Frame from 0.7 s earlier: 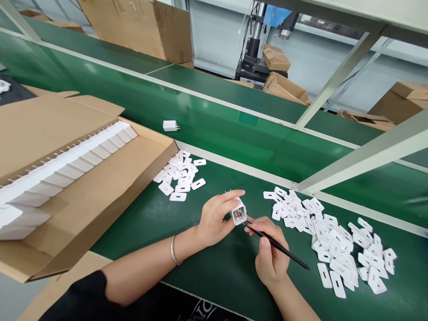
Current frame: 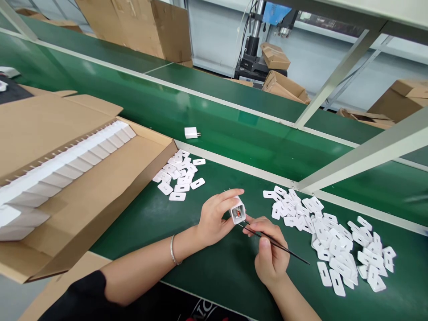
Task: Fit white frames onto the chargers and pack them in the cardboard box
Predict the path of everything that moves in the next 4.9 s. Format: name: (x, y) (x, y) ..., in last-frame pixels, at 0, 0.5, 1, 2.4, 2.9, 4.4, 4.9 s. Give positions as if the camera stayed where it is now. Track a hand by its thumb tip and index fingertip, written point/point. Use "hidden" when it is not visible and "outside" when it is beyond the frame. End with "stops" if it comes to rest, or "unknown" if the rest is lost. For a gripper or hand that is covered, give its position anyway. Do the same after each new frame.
white USB charger: (238, 211) (238, 211) (238, 213) (231, 190) (241, 201) (245, 211) (247, 210)
black tweezers: (276, 243) (275, 243) (276, 248) (251, 196) (243, 226) stops
white slotted frame: (269, 194) (269, 194) (269, 194) (269, 194) (270, 201) (245, 214) (246, 214)
left hand: (241, 211)/(241, 202) (241, 211)/(241, 201) (241, 211)/(241, 204) (233, 199)/(232, 179) (239, 207)/(247, 199) (239, 213)/(250, 206) (243, 209)/(255, 204)
right hand: (261, 236)/(250, 228) (259, 232)/(249, 226) (263, 240)/(251, 230) (258, 208)/(245, 194) (272, 200)/(268, 198) (257, 210)/(245, 201) (254, 209)/(245, 202)

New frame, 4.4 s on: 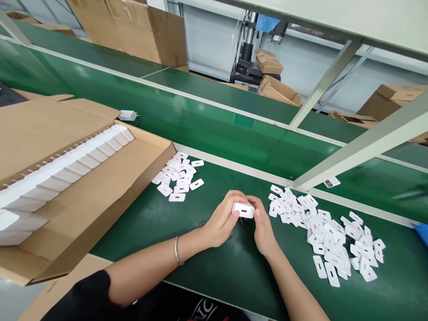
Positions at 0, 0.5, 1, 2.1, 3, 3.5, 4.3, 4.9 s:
white USB charger: (243, 209) (245, 207) (243, 210) (245, 211) (248, 203) (94, 182) hidden hidden
white slotted frame: (243, 210) (244, 211) (242, 212) (244, 213) (251, 219) hidden hidden hidden
white USB charger: (128, 115) (128, 115) (128, 115) (128, 115) (128, 115) (128, 115) (128, 115) (294, 169)
left hand: (238, 209)/(248, 204) (241, 206)/(252, 202) (241, 206)/(252, 206) (241, 205)/(253, 207) (247, 195)/(256, 184) (111, 182)/(113, 174) (145, 168)/(147, 160) (283, 171)/(282, 162)
right hand: (255, 207)/(243, 199) (251, 206)/(243, 200) (250, 206)/(243, 203) (250, 207)/(243, 205) (249, 211)/(249, 191) (252, 200)/(258, 191) (250, 202)/(244, 194) (259, 199)/(256, 197)

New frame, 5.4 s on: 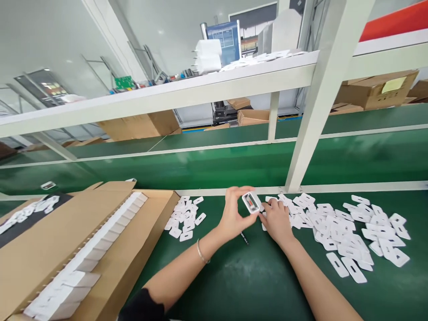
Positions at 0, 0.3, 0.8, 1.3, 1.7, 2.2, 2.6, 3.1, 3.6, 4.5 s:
white USB charger: (252, 202) (227, 225) (225, 230) (223, 223) (226, 223) (228, 221) (227, 220) (225, 221) (225, 222) (227, 219)
white slotted frame: hidden (254, 209) (252, 213) (252, 221) (246, 215) (237, 222) (233, 224) (230, 227) (230, 226) (234, 229)
left hand: (255, 208)/(251, 194) (238, 234)/(231, 216) (241, 242)/(230, 223) (236, 231)/(227, 213) (239, 230)/(234, 217) (233, 229)/(236, 212) (226, 221)/(234, 216) (221, 218)/(231, 221) (225, 219)/(232, 218) (230, 226)/(235, 219)
right hand: (262, 211)/(261, 205) (257, 212)/(256, 206) (253, 213)/(248, 209) (251, 221)/(249, 212) (244, 217)/(244, 215) (236, 224)/(235, 219) (234, 225)/(235, 214) (231, 227)/(233, 222) (235, 220)/(234, 223) (235, 224)/(235, 215)

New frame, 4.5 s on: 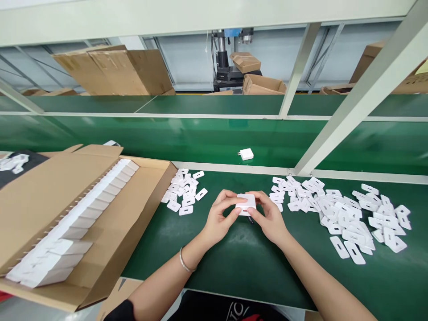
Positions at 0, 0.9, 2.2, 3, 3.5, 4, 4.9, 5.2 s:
white USB charger: (245, 203) (243, 203) (244, 203) (147, 200) hidden hidden hidden hidden
white USB charger: (112, 144) (112, 144) (112, 144) (112, 144) (112, 144) (112, 144) (269, 181) (235, 242)
left hand: (240, 208)/(247, 201) (236, 204)/(244, 202) (229, 200)/(243, 199) (158, 201)/(144, 191) (96, 229)/(96, 227) (174, 167)/(175, 160) (250, 167)/(260, 166) (234, 192)/(252, 195)
right hand: (247, 207)/(245, 196) (244, 207)/(243, 200) (242, 210)/(244, 196) (249, 201)/(252, 184) (258, 196)/(260, 186) (259, 194)/(257, 186) (265, 195)/(262, 190) (262, 194)/(261, 189)

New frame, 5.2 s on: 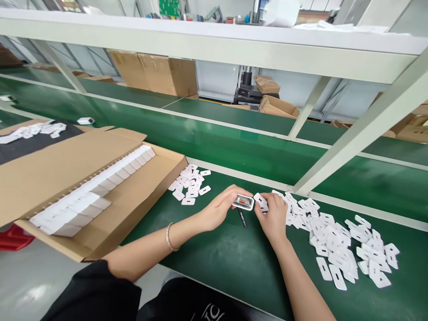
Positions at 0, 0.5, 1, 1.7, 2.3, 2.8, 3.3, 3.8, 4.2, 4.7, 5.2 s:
white USB charger: (243, 202) (229, 203) (227, 192) (224, 202) (230, 212) (230, 212) (237, 209) (238, 214) (238, 212) (235, 209) (217, 190)
white slotted frame: (261, 202) (238, 212) (236, 215) (236, 212) (236, 214) (238, 215) (237, 216) (238, 219) (236, 220) (231, 218) (222, 194)
left hand: (238, 191)/(251, 198) (232, 202)/(242, 210) (232, 211)/(243, 205) (233, 207)/(244, 203) (233, 208)/(243, 209) (236, 206)/(245, 211) (236, 214)/(245, 210) (235, 209)/(245, 215) (232, 211)/(243, 215) (227, 196)/(237, 196) (218, 185)/(224, 178)
right hand: (260, 202)/(260, 197) (238, 213)/(235, 205) (246, 210)/(240, 202) (242, 206)/(237, 205) (239, 208)/(235, 208) (239, 210)/(236, 210) (238, 210)/(236, 211) (240, 210)/(237, 215) (232, 220)/(235, 213) (233, 219)/(235, 204) (248, 207)/(252, 192)

